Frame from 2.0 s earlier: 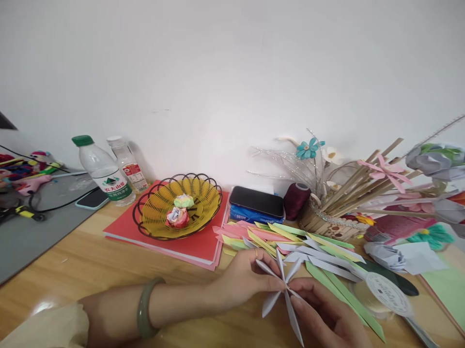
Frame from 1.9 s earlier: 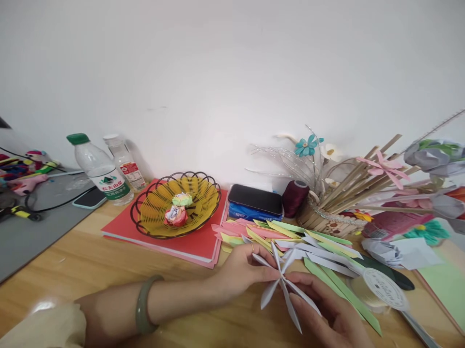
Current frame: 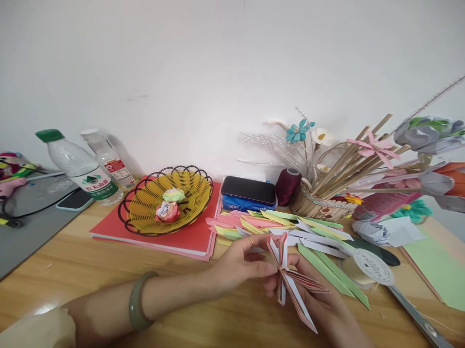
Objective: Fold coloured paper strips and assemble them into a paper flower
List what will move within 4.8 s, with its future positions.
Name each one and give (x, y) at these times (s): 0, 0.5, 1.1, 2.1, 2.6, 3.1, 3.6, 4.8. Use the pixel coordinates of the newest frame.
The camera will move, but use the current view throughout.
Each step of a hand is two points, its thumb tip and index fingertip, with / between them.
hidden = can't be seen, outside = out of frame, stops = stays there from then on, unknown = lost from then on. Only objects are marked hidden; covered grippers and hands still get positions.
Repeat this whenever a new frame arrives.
white and red folded paper flower: (281, 270) (274, 253) (278, 262) (275, 277) (279, 274) (280, 281) (281, 266) (275, 274)
left hand: (283, 273)/(283, 247) (274, 258)/(268, 250) (275, 279)/(270, 252) (268, 277)/(274, 277) (275, 277)/(277, 273) (277, 275)/(277, 273) (283, 281)/(270, 236) (279, 279)/(282, 263)
right hand: (286, 279)/(274, 274) (297, 258)/(285, 254) (289, 268)/(294, 244) (287, 284)/(276, 284) (294, 287)/(277, 269) (289, 266)/(275, 260) (291, 258)/(283, 264) (292, 268)/(290, 249)

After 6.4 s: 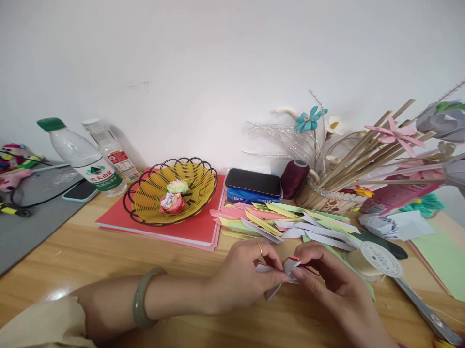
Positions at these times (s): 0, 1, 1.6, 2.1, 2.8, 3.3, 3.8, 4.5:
white and red folded paper flower: (286, 273) (281, 272) (281, 271) (277, 277) (277, 283) (276, 285) (277, 287) (274, 289)
left hand: (289, 275)/(282, 272) (282, 279)/(277, 268) (287, 277)/(277, 267) (284, 278)/(275, 264) (284, 271)/(275, 261) (277, 275)/(274, 262) (281, 271)/(274, 264) (279, 269)/(272, 267)
right hand: (294, 267)/(297, 267) (284, 270)/(287, 268) (283, 265)/(290, 275) (283, 263)/(283, 270) (282, 263)/(282, 268) (278, 264)/(279, 270) (278, 265)/(281, 272) (278, 267)/(280, 277)

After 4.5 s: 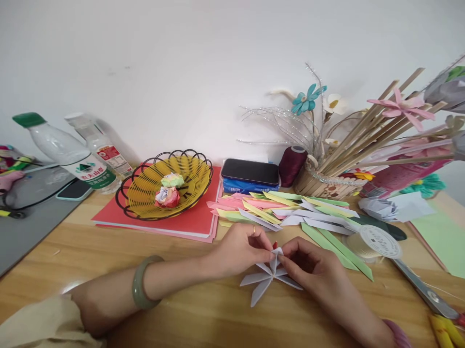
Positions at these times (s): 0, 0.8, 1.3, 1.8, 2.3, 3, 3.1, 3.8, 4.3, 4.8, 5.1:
white and red folded paper flower: (273, 276) (275, 270) (275, 268) (275, 269) (274, 267) (276, 240) (276, 239) (279, 244) stops
left hand: (277, 257)/(271, 254) (277, 260)/(271, 252) (280, 267)/(272, 255) (277, 266)/(272, 258) (275, 263)/(270, 261) (269, 243)/(273, 248) stops
right hand: (277, 255)/(279, 264) (277, 254)/(274, 262) (277, 256)/(276, 266) (279, 260)/(280, 270) (278, 259)/(277, 266) (299, 244)/(298, 242) (292, 247)/(291, 254) (288, 248)/(287, 261) (291, 246)/(291, 261) (294, 243)/(294, 259) (295, 243)/(294, 259)

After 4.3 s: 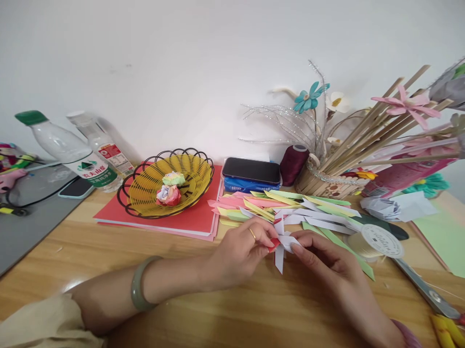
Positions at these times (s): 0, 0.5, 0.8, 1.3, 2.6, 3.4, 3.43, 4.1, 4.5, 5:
white and red folded paper flower: (280, 242) (282, 243) (283, 244) (284, 245) (276, 251) (278, 246) (279, 246) (286, 249) (286, 252) (290, 258)
left hand: (271, 246)/(271, 252) (271, 245)/(270, 247) (272, 244)/(269, 244) (274, 244)/(268, 243) (283, 260)/(273, 240) (275, 240)/(263, 236) (276, 241)/(264, 237) (285, 260)/(286, 246) (291, 268)/(284, 255) (294, 273)/(288, 256)
right hand: (292, 245)/(293, 259) (295, 242)/(295, 257) (296, 242)/(295, 257) (299, 242)/(298, 257) (286, 246)/(287, 262) (293, 281)/(287, 273) (294, 281)/(287, 276) (299, 245)/(289, 245) (304, 261)/(307, 236) (293, 267)/(290, 258)

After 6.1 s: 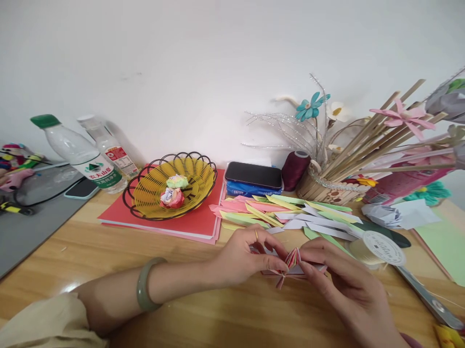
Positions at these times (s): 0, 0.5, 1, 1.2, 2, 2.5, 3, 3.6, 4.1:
white and red folded paper flower: (288, 268) (286, 271) (287, 271) (285, 271) (282, 270) (285, 261) (281, 265) (279, 268) (276, 270)
left hand: (296, 269)/(288, 260) (288, 256)/(290, 255) (287, 262)/(291, 263) (288, 263)/(290, 261) (281, 258)/(286, 260) (275, 257)/(287, 263) (274, 254)/(279, 260) (277, 255)/(281, 260) (273, 246)/(277, 259)
right hand: (301, 265)/(289, 261) (300, 259)/(290, 262) (295, 262)/(289, 266) (294, 262)/(288, 266) (291, 261)/(287, 264) (293, 264)/(292, 264) (292, 255)/(287, 262) (291, 249)/(286, 261) (286, 251)/(284, 266)

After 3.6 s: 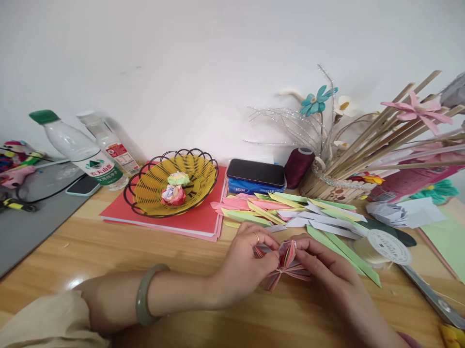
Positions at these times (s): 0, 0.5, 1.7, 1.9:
white and red folded paper flower: (282, 267) (279, 268) (277, 274) (278, 277)
left hand: (280, 253)/(284, 258) (276, 245)/(280, 257) stops

